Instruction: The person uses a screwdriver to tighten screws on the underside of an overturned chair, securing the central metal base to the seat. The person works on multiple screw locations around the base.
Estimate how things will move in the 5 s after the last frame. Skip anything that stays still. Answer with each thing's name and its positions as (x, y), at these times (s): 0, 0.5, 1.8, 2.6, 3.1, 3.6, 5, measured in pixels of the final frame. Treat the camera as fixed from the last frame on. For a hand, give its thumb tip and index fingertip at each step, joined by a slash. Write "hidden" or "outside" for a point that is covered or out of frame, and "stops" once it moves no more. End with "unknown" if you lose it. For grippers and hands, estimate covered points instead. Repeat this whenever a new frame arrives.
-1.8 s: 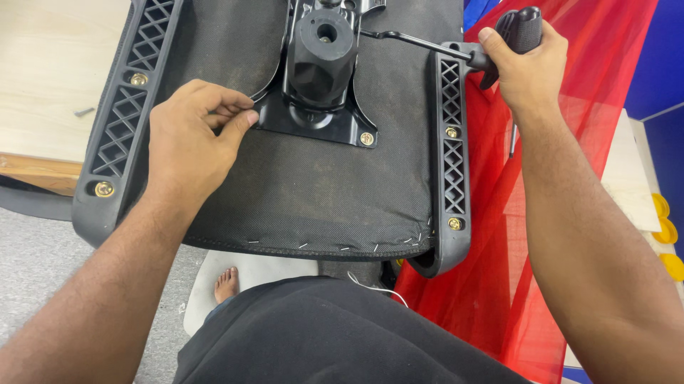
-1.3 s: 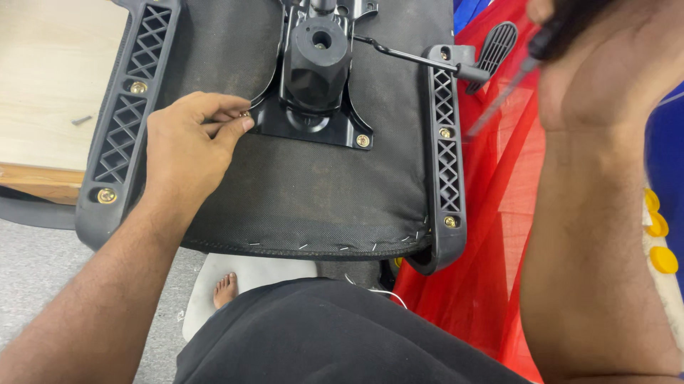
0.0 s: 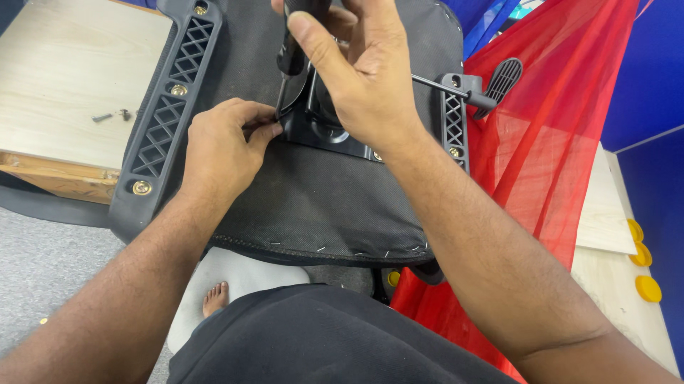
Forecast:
black-handled screwdriver: (291, 51) (294, 53) (264, 49) (285, 36) (494, 153) (437, 120) (448, 100)
right hand: (290, 28)/outside (294, 2)/outside (245, 31)/outside (259, 17)/outside (482, 84)/(497, 74) (417, 70)/(428, 74) (420, 58)/(440, 59)

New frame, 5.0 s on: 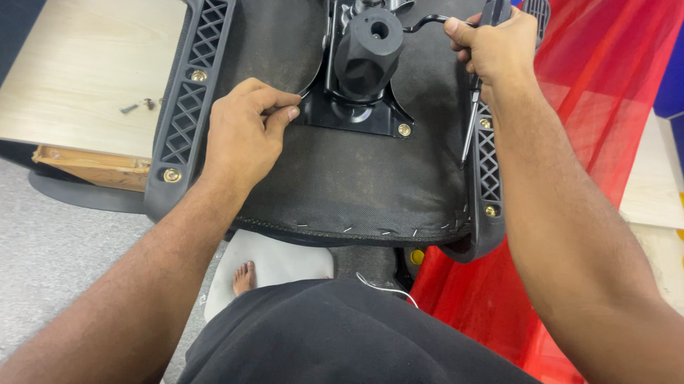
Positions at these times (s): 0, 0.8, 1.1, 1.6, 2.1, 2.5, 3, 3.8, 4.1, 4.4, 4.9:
black-handled screwdriver: (480, 69) (475, 77) (330, 18) (301, 18) (303, 1) outside outside (281, 1) outside (292, 9) outside
left hand: (293, 108)/(295, 100) (295, 114)/(290, 106) (293, 116)/(285, 110) (292, 118)/(282, 113) (291, 119)/(283, 115) (290, 119)/(282, 115) (291, 119)/(283, 113) (292, 120)/(285, 110) (291, 119)/(286, 108) stops
right hand: (450, 21)/(472, 21) outside outside outside outside outside outside (288, 4)/outside outside (259, 26)/outside (234, 24)/outside

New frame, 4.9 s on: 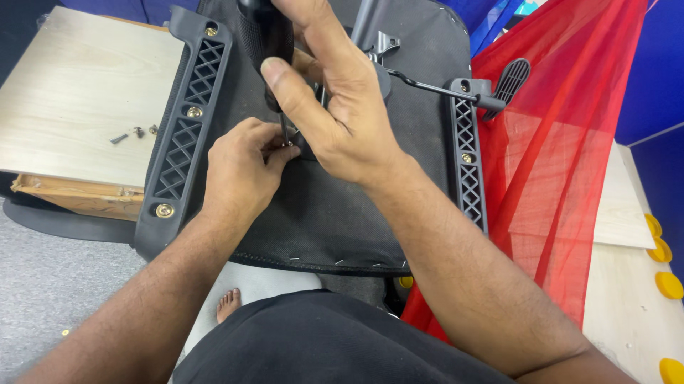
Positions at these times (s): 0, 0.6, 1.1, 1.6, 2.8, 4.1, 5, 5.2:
black-handled screwdriver: (270, 55) (264, 66) (269, 59) (303, 54) (235, 75) (224, 82) (216, 88) (241, 75)
left hand: (291, 150)/(284, 138) (287, 143)/(280, 135) (292, 146)/(286, 137) (294, 146)/(285, 139) (282, 132)/(275, 124) (283, 137)/(274, 132) (284, 128)/(272, 118) (282, 132)/(274, 120)
right hand: (251, 76)/(268, 10) (229, 86)/(247, 14) (253, 73)/(270, 16) (272, 68)/(306, 5) (223, 104)/(204, 36) (198, 112)/(180, 43) (198, 126)/(179, 49) (207, 102)/(199, 21)

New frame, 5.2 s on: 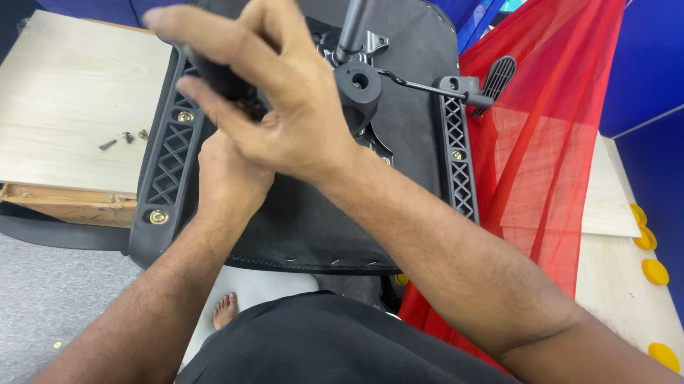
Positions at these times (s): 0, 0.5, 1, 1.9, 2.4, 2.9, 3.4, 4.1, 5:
black-handled screwdriver: (227, 81) (218, 74) (202, 94) (232, 49) (206, 76) (206, 52) (226, 50) (230, 46) (238, 46)
left hand: (272, 136)/(264, 124) (271, 147)/(262, 129) (273, 141)/(265, 133) (277, 139)/(270, 126) (273, 139)/(261, 126) (276, 145)/(267, 135) (280, 145)/(270, 138) (283, 147)/(271, 140) (277, 145)/(270, 137)
right hand: (192, 108)/(181, 27) (198, 107)/(167, 32) (180, 125)/(169, 51) (201, 69)/(182, 6) (183, 99)/(161, 25) (183, 82)/(150, 8) (193, 68)/outside (213, 61)/outside (198, 69)/outside

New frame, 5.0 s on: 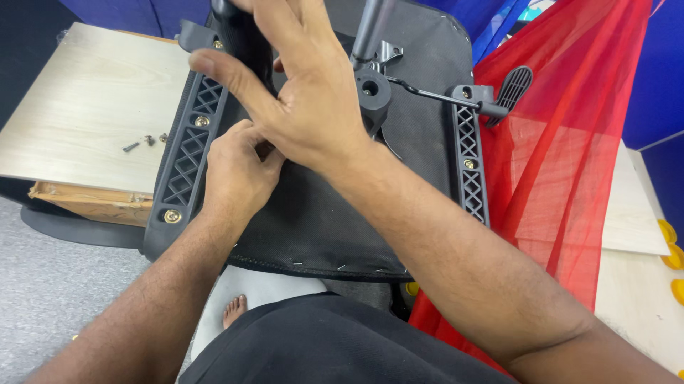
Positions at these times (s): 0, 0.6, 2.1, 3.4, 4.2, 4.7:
black-handled screwdriver: (249, 48) (252, 46) (411, 120) (409, 81) (432, 65) (380, 65)
right hand: (211, 70)/(227, 3) (241, 75)/(244, 4) (378, 91)/(382, 74) (386, 102)/(346, 88) (397, 52)/(386, 45) unknown

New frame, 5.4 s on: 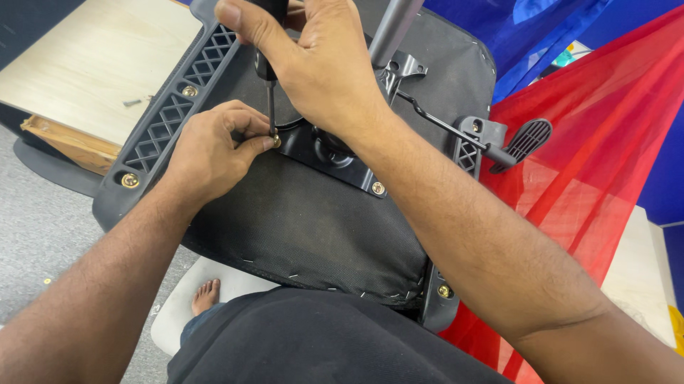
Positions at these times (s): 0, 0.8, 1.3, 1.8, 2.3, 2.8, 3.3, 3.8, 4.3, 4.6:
black-handled screwdriver: (266, 59) (257, 61) (245, 47) (248, 61) (239, 59) (230, 57) (264, 52) (282, 54) (262, 53) (273, 54)
right hand: (235, 25)/(245, 15) (230, 30)/(240, 23) (214, 47)/(242, 30) outside/(196, 16) unknown

